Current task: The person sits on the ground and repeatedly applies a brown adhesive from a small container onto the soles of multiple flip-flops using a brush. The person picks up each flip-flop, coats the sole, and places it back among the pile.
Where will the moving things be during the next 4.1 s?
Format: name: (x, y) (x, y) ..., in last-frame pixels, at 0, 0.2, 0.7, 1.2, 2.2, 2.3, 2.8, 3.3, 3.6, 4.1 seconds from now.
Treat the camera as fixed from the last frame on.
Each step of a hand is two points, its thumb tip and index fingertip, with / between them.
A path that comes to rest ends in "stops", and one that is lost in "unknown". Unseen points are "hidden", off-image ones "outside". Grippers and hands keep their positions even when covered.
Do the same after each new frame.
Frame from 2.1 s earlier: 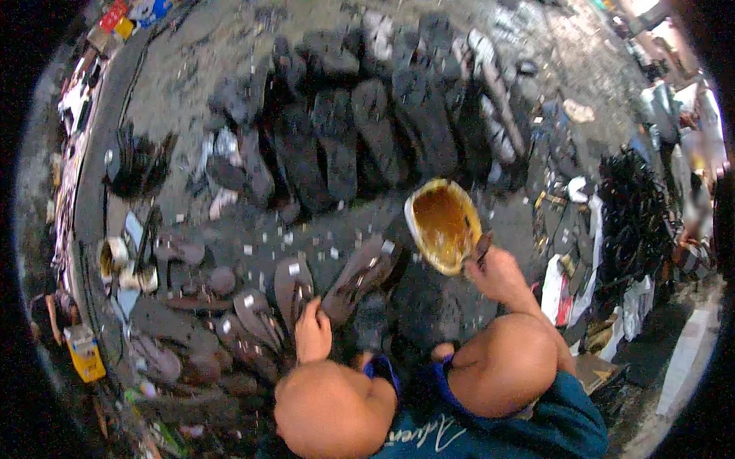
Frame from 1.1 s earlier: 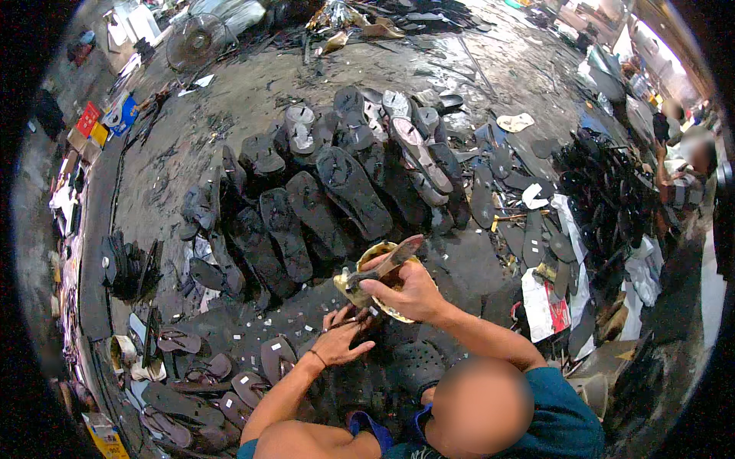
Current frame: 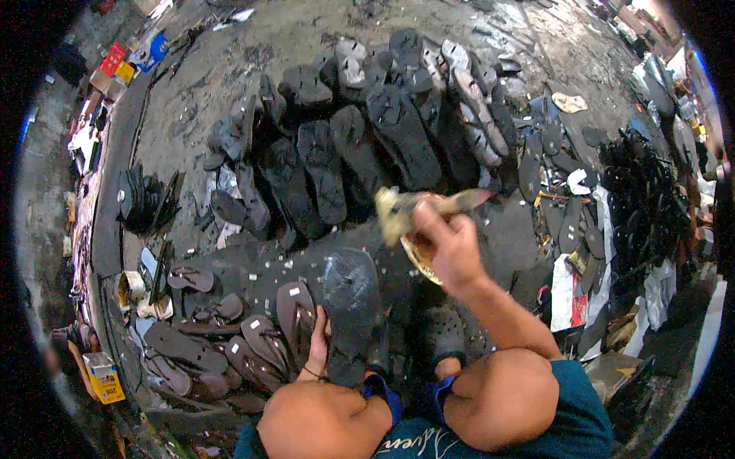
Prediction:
glue brush with wooden handle: (427, 209) (397, 218) (392, 203) (397, 232) (477, 219) (475, 253) (391, 229) (390, 255) (387, 251) (396, 226)
brown flip-flop with dark sole: (350, 310) (339, 288) (322, 222) (300, 215) (375, 77) (382, 65) stops
brown flip-flop with dark sole: (296, 319) (296, 319) (296, 319) (296, 319) (344, 287) (343, 285) (363, 276) (362, 273) (353, 318) (319, 234)
left hand: (319, 286)/(362, 284) (314, 282)/(358, 277) (294, 228)/(342, 220) (276, 222)/(324, 214) (347, 321)/(323, 298) (352, 323)/(338, 308) (333, 250)/(352, 239) (324, 254)/(345, 244) (316, 281)/(345, 273) (295, 236)/(326, 222)
right hand: (407, 219)/(396, 211) (388, 221)/(383, 216) (351, 244)/(352, 230) (361, 264)/(362, 259) (455, 237)/(462, 226) (468, 259)/(474, 247) (381, 246)/(385, 229) (373, 253)/(379, 238) (392, 243)/(386, 239) (376, 243)/(383, 231)

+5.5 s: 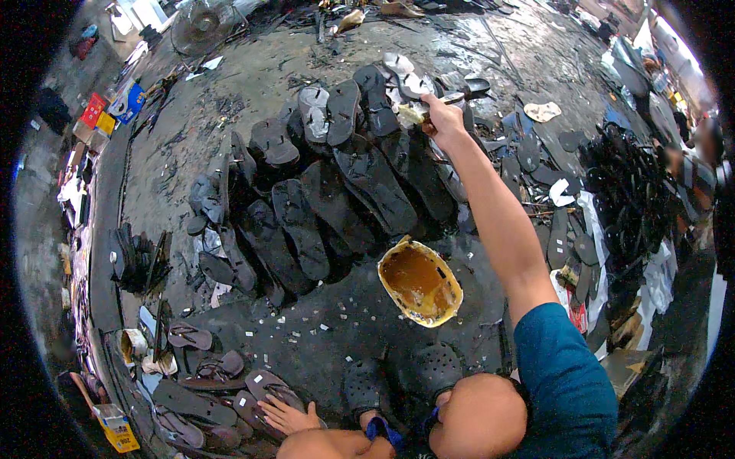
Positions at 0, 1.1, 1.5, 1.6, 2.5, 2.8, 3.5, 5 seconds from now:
glue brush with wooden handle: (427, 107) (375, 291) (371, 273) (364, 319) (363, 276) (346, 319) (393, 304) (377, 268)
brown flip-flop with dark sole: (410, 83) (415, 100) stops
brown flip-flop with dark sole: (276, 396) (337, 344) (340, 339) (337, 334) (298, 295) (291, 293) (196, 261) (186, 250)
brown flip-flop with dark sole: (189, 336) (189, 336) (189, 336) (189, 336) (189, 336) (189, 336) (189, 336) (343, 326)
left hand: (313, 405)/(265, 395) (305, 316)/(325, 306) (303, 319)/(328, 305) (302, 319)/(326, 303) (275, 299)/(322, 287) (267, 301)/(313, 285) (177, 281)/(191, 264) (312, 315)/(334, 303)
right hand: (424, 96)/(426, 106) (357, 313)/(358, 295) (344, 311)/(346, 298) (347, 315)/(347, 303) (342, 308)/(342, 299) (335, 324)/(334, 311) (382, 317)/(382, 307) (354, 301)/(354, 285)

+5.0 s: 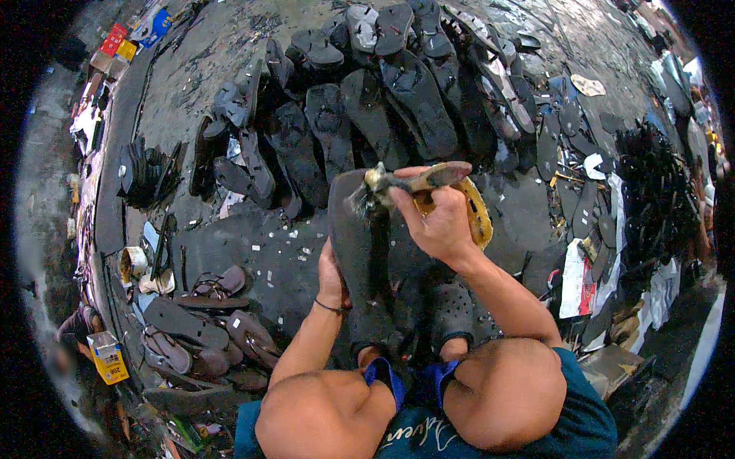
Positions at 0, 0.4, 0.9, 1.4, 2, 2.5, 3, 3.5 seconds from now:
glue brush with wooden handle: (418, 180) (417, 186) (401, 201) (401, 184) (412, 216) (487, 193) (490, 234) (480, 239)
brown flip-flop with dark sole: (362, 247) (376, 259) (345, 260) (334, 207) (261, 211) (210, 202) stops
brown flip-flop with dark sole: (253, 339) (253, 339) (253, 339) (253, 339) (253, 339) (253, 339) (253, 336) (348, 266)
left hand: (331, 229)/(356, 220) (325, 235)/(352, 224) (311, 260)/(353, 249) (295, 205)/(350, 198) (248, 231)/(269, 215) (291, 298)/(270, 290) (301, 355)/(269, 352) (357, 305)/(342, 278)
right hand: (385, 213)/(389, 195) (390, 203)/(390, 192) (387, 210)/(382, 203) (363, 219)/(361, 207) (394, 233)/(394, 221) (475, 203)/(479, 192) (480, 246)/(492, 236) (476, 268)/(491, 257)

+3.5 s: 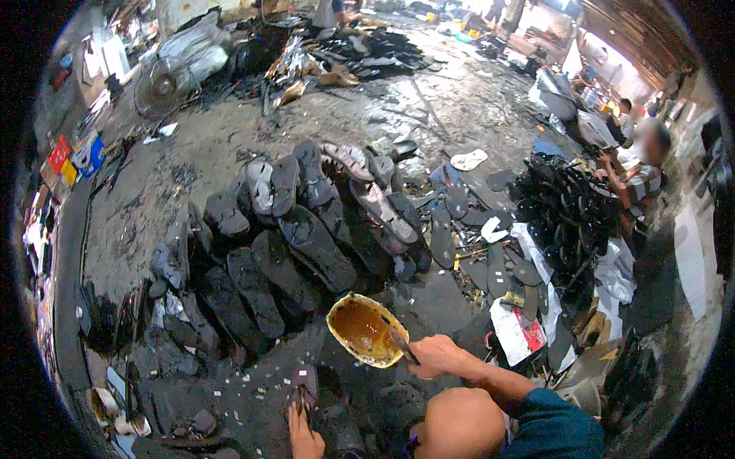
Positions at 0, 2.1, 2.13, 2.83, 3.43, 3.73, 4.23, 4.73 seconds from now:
glue brush with wooden handle: (401, 343) (301, 375) (308, 379) (329, 326) (338, 350) (360, 341) (383, 303) (372, 240)
brown flip-flop with dark sole: (302, 396) (266, 370) (263, 366) (245, 353) (199, 346) (166, 298) stops
left hand: (322, 425)/(300, 406) (258, 379)/(293, 368) (249, 370)/(282, 359) (225, 356)/(252, 341) (183, 353)/(197, 336) (161, 325)/(170, 322) (215, 373)/(211, 367) (194, 387)/(188, 383)
right hand: (405, 366)/(417, 353) (301, 376)/(299, 363) (298, 385)/(296, 369) (308, 347)/(307, 337) (328, 361)/(326, 354) (351, 347)/(350, 341) (373, 310)/(375, 299) (366, 247)/(367, 236)

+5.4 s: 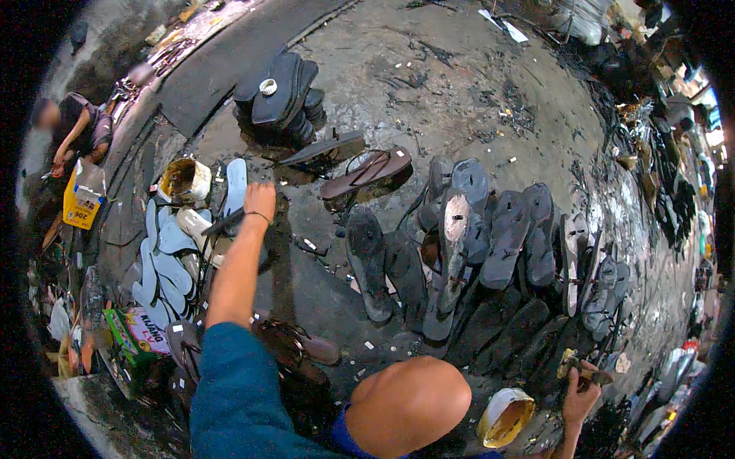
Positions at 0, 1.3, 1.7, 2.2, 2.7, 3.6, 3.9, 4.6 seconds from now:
glue brush with wooden handle: (583, 371) (539, 382) (589, 393) (565, 404) (527, 419) (525, 441) (494, 448) (472, 447)
bunch of brown flip-flops: (233, 219) (304, 118) (286, 144) (305, 389) hidden hidden hidden hidden
brown flip-flop with dark sole: hidden hidden hidden hidden (410, 404) (456, 413) (461, 427) (469, 408)
left hand: (267, 196)/(268, 186) (327, 139)/(329, 139) (293, 180)/(292, 171) (282, 420)/(274, 397) (361, 427)/(361, 414) (467, 388)/(478, 385) (469, 405)/(479, 401) (457, 385)/(474, 369)
right hand: (577, 371)/(582, 365) (527, 382)/(536, 376) (578, 394)/(587, 387) (558, 406)/(562, 398) (519, 423)/(525, 417) (510, 442)/(523, 434) (483, 451)/(491, 446) (465, 451)/(462, 438)

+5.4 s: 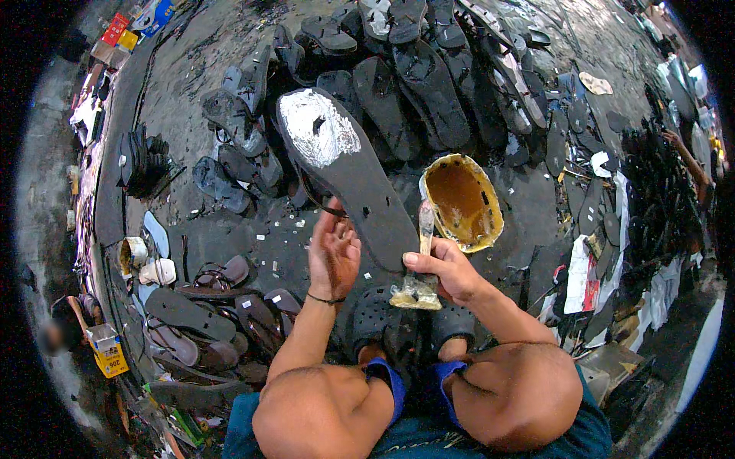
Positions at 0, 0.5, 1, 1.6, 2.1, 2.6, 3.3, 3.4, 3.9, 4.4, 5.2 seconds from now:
glue brush with wooden handle: (423, 255) (418, 262) (424, 259) (419, 251) (410, 188) (432, 178) (396, 257) (411, 207) (389, 74) (506, 185) (404, 187)
brown flip-flop with dark sole: (348, 178) (333, 187) (345, 183) (299, 200) (326, 191) (307, 188) (316, 182) (338, 128) (406, 29) (406, 16) (406, 16)
brown flip-flop with dark sole: (284, 308) (284, 308) (284, 308) (284, 308) (284, 308) (284, 308) (284, 308) (284, 308) (284, 308) (279, 329) (349, 253)
left hand: (328, 210)/(342, 199) (328, 232)/(342, 213) (332, 224)/(335, 218) (261, 199)/(321, 175) (267, 188)/(335, 170) (265, 191)/(331, 176) (265, 183)/(336, 153) (300, 191)/(340, 174) (350, 301)/(334, 283) (333, 339)/(310, 334) (309, 215)/(338, 202)
right hand: (404, 257)/(394, 256) (401, 267)/(393, 264) (406, 260)/(397, 257) (402, 257)/(400, 250) (380, 204)/(381, 189) (397, 188)/(402, 180) (375, 270)/(374, 267) (384, 211)/(389, 216) (392, 67)/(393, 67) (484, 196)/(492, 190) (372, 209)/(379, 183)

